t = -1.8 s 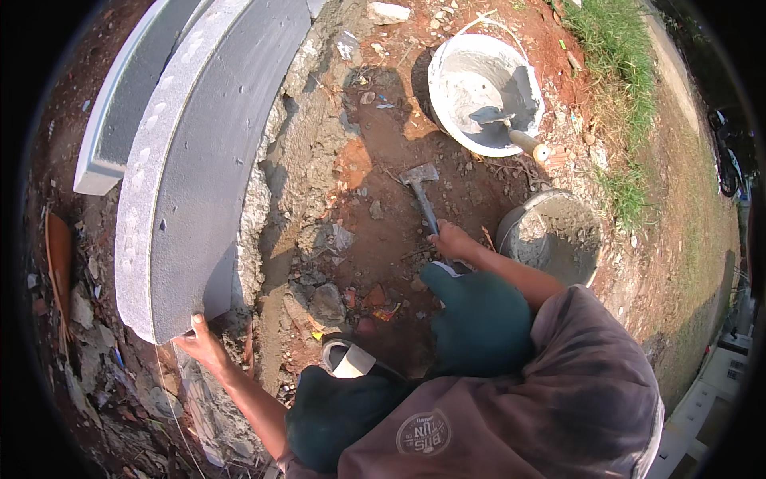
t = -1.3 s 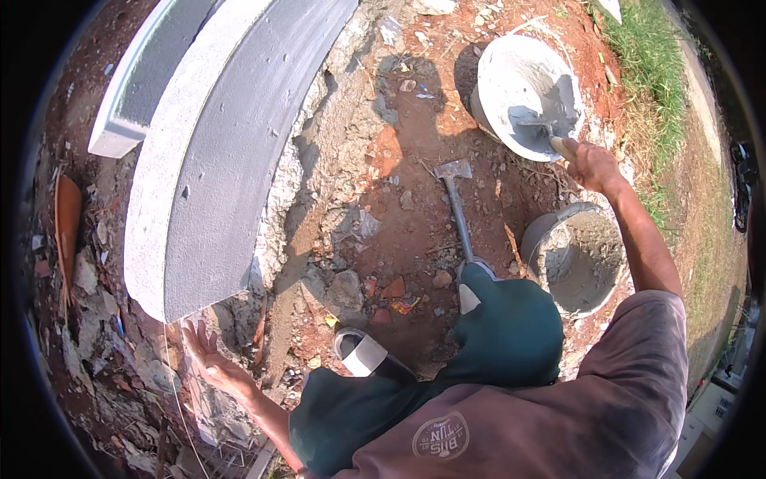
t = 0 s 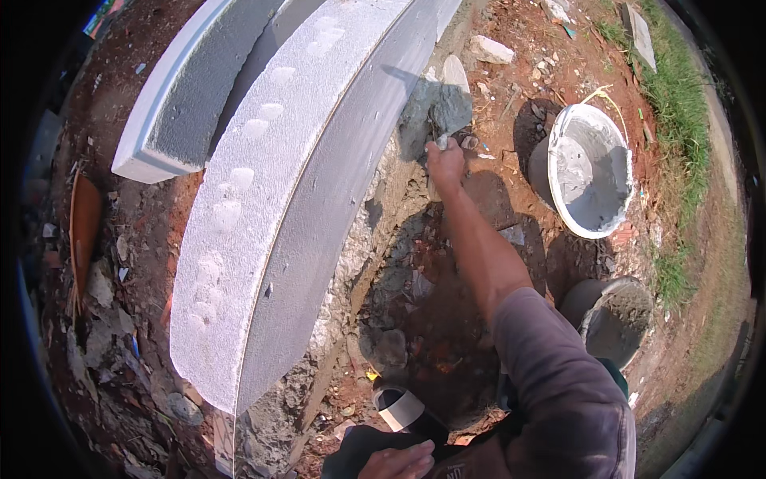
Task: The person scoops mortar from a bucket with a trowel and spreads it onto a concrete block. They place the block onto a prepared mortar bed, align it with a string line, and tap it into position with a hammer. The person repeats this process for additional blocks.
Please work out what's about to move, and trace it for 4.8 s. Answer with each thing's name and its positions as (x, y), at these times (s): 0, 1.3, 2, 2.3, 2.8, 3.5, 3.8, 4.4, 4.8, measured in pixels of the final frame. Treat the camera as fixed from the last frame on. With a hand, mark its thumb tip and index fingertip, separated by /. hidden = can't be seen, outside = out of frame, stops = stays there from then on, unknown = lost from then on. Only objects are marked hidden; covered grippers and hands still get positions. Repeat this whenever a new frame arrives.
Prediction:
steel trowel with wooden handle: (451, 105) (625, 339) (462, 209) (433, 185) (417, 256) (582, 299) (396, 230) (352, 318) (385, 347)
left hand: outside/(429, 460) (488, 474)/(476, 462) outside outside outside outside outside outside outside
right hand: (428, 144)/(437, 146) (600, 386)/(599, 387) (461, 270)/(472, 265) (420, 226)/(433, 223) (409, 292)/(405, 295) (540, 355)/(543, 351) (378, 289)/(387, 287) (323, 387)/(325, 384) (389, 413)/(389, 416)

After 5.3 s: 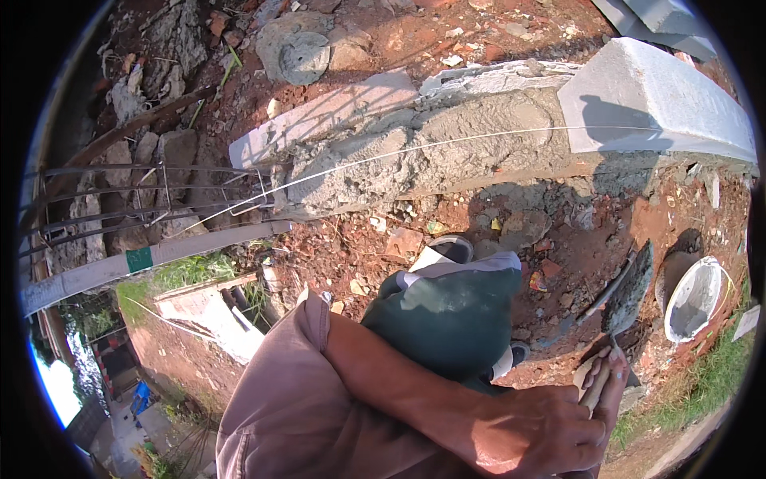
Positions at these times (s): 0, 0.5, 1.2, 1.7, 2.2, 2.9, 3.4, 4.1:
steel trowel with wooden handle: (625, 302) (569, 268) (344, 173) (569, 159) (431, 160) (389, 178) (412, 166) (326, 180)
left hand: outside/(595, 460) (574, 468)/(598, 431) (386, 447)/(402, 425) (307, 424)/(336, 414) (294, 417)/(316, 408) (285, 418)/(307, 409) (285, 419)/(301, 409) (281, 425)/(310, 414)
right hand: (618, 349)/(604, 353) (589, 319)/(582, 324) (395, 230)/(408, 206) (545, 225)/(560, 234) (426, 240)/(452, 235) (355, 243)/(376, 236) (391, 248)/(421, 229) (322, 254)/(342, 224)

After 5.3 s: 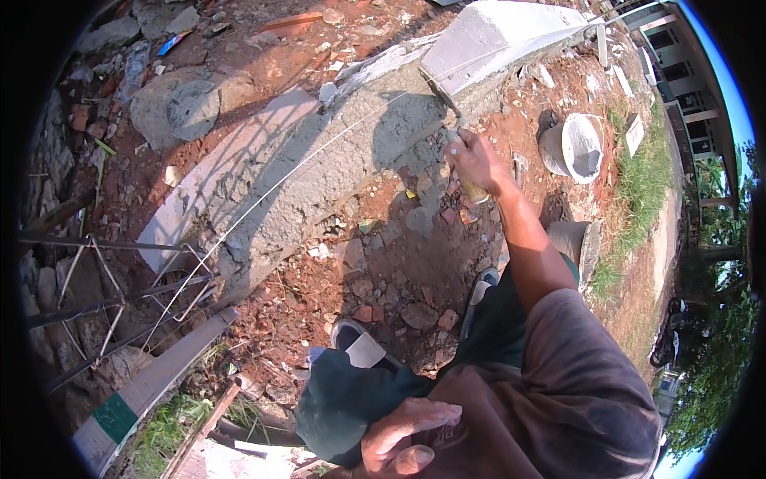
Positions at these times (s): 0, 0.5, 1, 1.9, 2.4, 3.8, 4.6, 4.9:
steel trowel with wooden handle: (443, 98) (416, 128) (421, 128) (313, 186) (292, 198) (381, 147) (271, 231) (318, 198)
left hand: (421, 453)/(440, 411) (421, 452)/(435, 414) (422, 456)/(439, 419) (422, 462)/(440, 423) (429, 467)/(443, 429) (421, 463)/(433, 421) (433, 456)/(448, 415) (433, 454)/(450, 414)
right hand: (449, 149)/(452, 146) (423, 193)/(438, 170) (420, 192)/(431, 173) (345, 260)/(353, 230) (322, 277)/(328, 238) (421, 199)/(420, 168) (324, 287)/(322, 249) (353, 265)/(358, 230)

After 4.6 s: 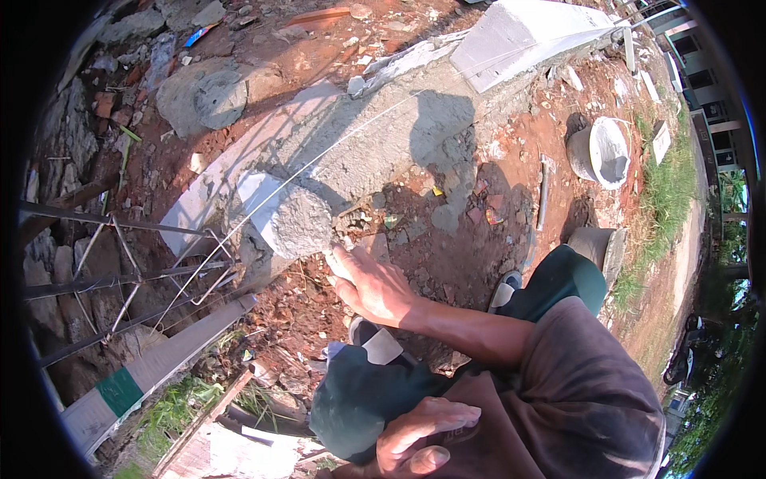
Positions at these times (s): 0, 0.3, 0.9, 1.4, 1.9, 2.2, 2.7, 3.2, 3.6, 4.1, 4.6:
steel trowel with wooden handle: (294, 220) (343, 190) (474, 199) (472, 174) (383, 177) (400, 219) (502, 185) (626, 246) (593, 268) (579, 266) (612, 247)
left hand: (438, 456)/(458, 416) (438, 455)/(460, 415) (448, 442)/(465, 403) (463, 425)/(476, 389) (471, 426)/(488, 389) (489, 430)/(500, 390) (543, 364)/(531, 335) (471, 212)/(449, 215) (477, 226)/(460, 225) (499, 232)/(477, 226) (541, 251)/(523, 231)
right hand: (345, 279)/(345, 242) (375, 259)/(382, 224) (465, 229)/(460, 237) (468, 216)/(467, 221) (439, 210)/(440, 211) (454, 248)/(457, 234) (531, 204)/(531, 200) (631, 281)/(627, 282) (605, 286)/(603, 289) (588, 288)/(589, 292) (630, 271)/(628, 274)

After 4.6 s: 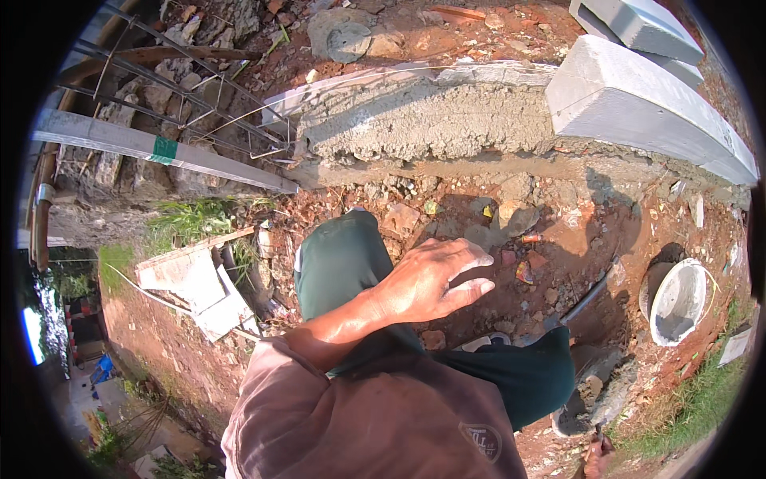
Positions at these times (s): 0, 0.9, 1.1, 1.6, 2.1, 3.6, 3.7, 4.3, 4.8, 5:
steel trowel with wooden handle: (610, 398) (325, 166) (336, 139) (330, 138) (495, 195) hidden hidden hidden hidden hidden
left hand: (483, 291)/(484, 262) (249, 342)/(277, 322) (242, 339)/(267, 321) (224, 337)/(251, 321) (256, 305)/(295, 289) (266, 335)/(269, 336) (260, 314)/(266, 318) (244, 373)/(260, 386) outside outside
right hand: (603, 435)/(600, 436) (341, 194)/(340, 206) (359, 170)/(376, 163) (348, 156)/(376, 157) (519, 255)/(535, 257) (671, 440)/(660, 441) (680, 431)/(669, 430) (717, 327)/(704, 333) unknown

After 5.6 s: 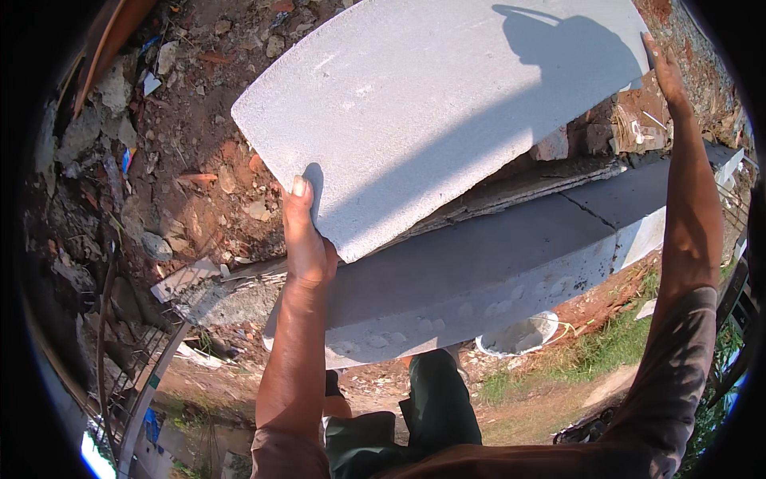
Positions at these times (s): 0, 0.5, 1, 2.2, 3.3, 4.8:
light grey concrete block: (437, 108) (437, 125) (406, 399) (314, 352) (263, 369) (252, 364)
left hand: (294, 176)/(309, 159) (247, 223)/(274, 194) (244, 474)/(264, 428) (237, 378)/(248, 368) (187, 369)/(201, 356) (183, 364)/(195, 356)
right hand: (645, 39)/(666, 49) (646, 73)/(645, 85) (705, 197)/(688, 178) (430, 316)/(432, 313) (391, 349)/(392, 338) (363, 343)/(365, 335)

